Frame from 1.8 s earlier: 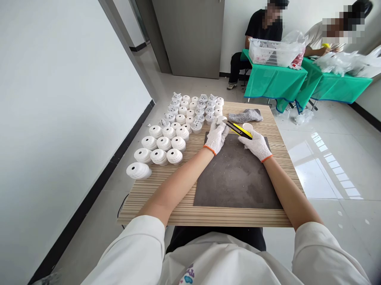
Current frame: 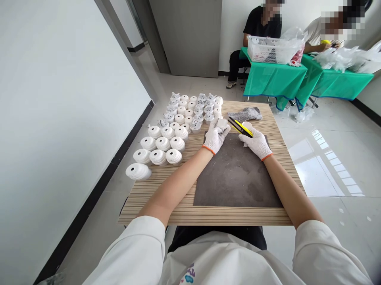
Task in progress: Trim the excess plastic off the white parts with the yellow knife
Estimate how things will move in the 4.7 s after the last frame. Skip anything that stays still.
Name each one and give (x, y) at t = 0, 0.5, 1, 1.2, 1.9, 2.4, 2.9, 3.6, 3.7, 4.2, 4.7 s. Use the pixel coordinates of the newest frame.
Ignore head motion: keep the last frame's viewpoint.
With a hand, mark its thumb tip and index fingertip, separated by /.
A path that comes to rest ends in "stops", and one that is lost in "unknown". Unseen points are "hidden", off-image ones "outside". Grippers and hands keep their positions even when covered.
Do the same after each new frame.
yellow utility knife: (240, 127) (239, 129) (239, 129) (241, 129) (238, 135) (239, 132) (241, 135) (241, 134) (239, 135) (251, 130) (252, 133)
small white plastic part: (222, 123) (220, 122) (218, 125) (220, 125) (220, 128) (221, 127) (224, 129) (221, 128) (220, 128) (231, 130) (231, 131)
left hand: (222, 130)/(219, 115) (213, 119)/(217, 117) (211, 118)/(218, 122) (212, 117)/(218, 122) (215, 117)/(220, 123) (216, 117)/(222, 122) (220, 117)/(224, 123) (217, 119)/(220, 122) (216, 119)/(219, 123) (229, 120)/(231, 121) (228, 120)/(233, 123)
right hand: (240, 136)/(241, 134) (238, 137)/(240, 135) (239, 137)/(241, 129) (241, 135)/(243, 126) (239, 139)/(238, 135) (240, 137)/(241, 133) (242, 139)/(241, 135) (243, 137)/(242, 133) (246, 134)/(244, 131) (265, 125)/(261, 125) (260, 128)/(259, 125)

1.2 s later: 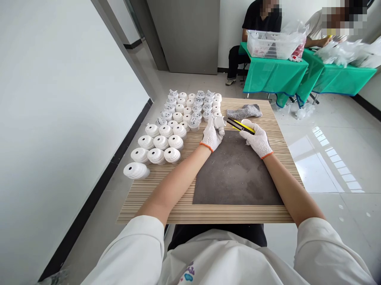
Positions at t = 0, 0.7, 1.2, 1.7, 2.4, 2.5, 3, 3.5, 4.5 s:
yellow utility knife: (241, 127) (237, 132) (239, 130) (241, 133) (241, 131) (239, 133) (251, 127) (252, 130) (255, 132)
small white plastic part: (219, 122) (219, 125) (221, 124) (223, 126) (220, 126) (219, 125) (230, 127) (230, 129) (229, 131)
left hand: (211, 114)/(217, 119) (214, 114)/(220, 121) (215, 115)/(221, 119) (219, 115)/(223, 120) (217, 116)/(219, 120) (215, 116)/(218, 120) (228, 118)/(230, 118) (227, 117)/(232, 121) (232, 121)/(231, 127)
right hand: (241, 132)/(243, 124) (239, 137)/(238, 133) (239, 135)/(241, 130) (242, 136)/(241, 133) (243, 135)/(242, 130) (245, 132)/(244, 128) (265, 122)/(262, 122) (260, 125)/(259, 122) (260, 123)/(248, 129)

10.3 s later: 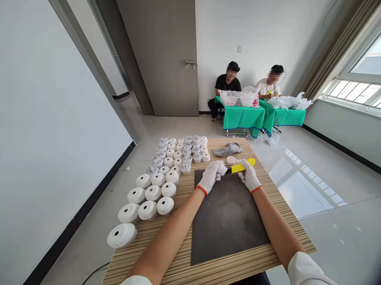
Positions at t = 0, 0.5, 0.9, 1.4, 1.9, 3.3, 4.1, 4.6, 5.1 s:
yellow utility knife: (241, 167) (240, 166) (241, 165) (241, 167) (240, 167) (241, 167) (241, 166) (238, 171) (235, 221)
small white plastic part: (222, 169) (221, 169) (221, 168) (221, 169) (221, 170) (221, 171) hidden hidden (205, 241)
right hand: (241, 158)/(236, 163) (242, 158)/(235, 163) (241, 158)/(235, 164) (242, 158)/(237, 165) (242, 159)/(237, 165) (244, 158)/(236, 165) (244, 159)/(236, 163) (236, 162)/(236, 170) (231, 216)/(226, 216)

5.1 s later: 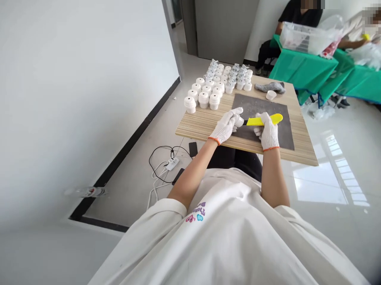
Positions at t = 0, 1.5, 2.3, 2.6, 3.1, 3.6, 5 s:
yellow utility knife: (262, 121) (264, 134) (263, 134) (262, 135) (259, 139) (263, 125) (269, 95)
small white plastic part: (239, 121) (237, 134) (234, 132) (236, 133) (235, 134) (239, 120) (249, 96)
left hand: (236, 118)/(241, 113) (239, 127)/(239, 125) (236, 127)/(236, 126) (238, 127)/(238, 127) (238, 124)/(236, 129) (243, 108)/(241, 117) (251, 87)/(248, 93)
right hand: (262, 113)/(255, 119) (265, 127)/(259, 129) (263, 129)/(256, 131) (263, 129)/(256, 131) (258, 134)/(253, 135) (261, 119)/(255, 122) (270, 89)/(264, 97)

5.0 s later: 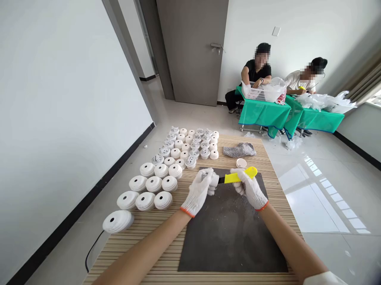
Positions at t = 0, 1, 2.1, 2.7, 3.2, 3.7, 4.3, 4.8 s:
yellow utility knife: (238, 177) (248, 172) (243, 172) (242, 172) (244, 171) (245, 170) (245, 165) (246, 169)
small white plastic part: (214, 180) (226, 172) (223, 172) (224, 173) (222, 169) (223, 170) (224, 171) (223, 175)
left hand: (214, 170)/(213, 171) (225, 166)/(224, 166) (224, 167)/(224, 168) (219, 164)/(221, 166) (218, 163)/(220, 163) unknown
right hand: (238, 171)/(233, 176) (242, 165)/(241, 169) (243, 167)/(242, 176) (241, 167)/(236, 171) (240, 171)/(237, 169) (242, 169)/(238, 165) (241, 166)/(241, 160) (246, 164)/(241, 164)

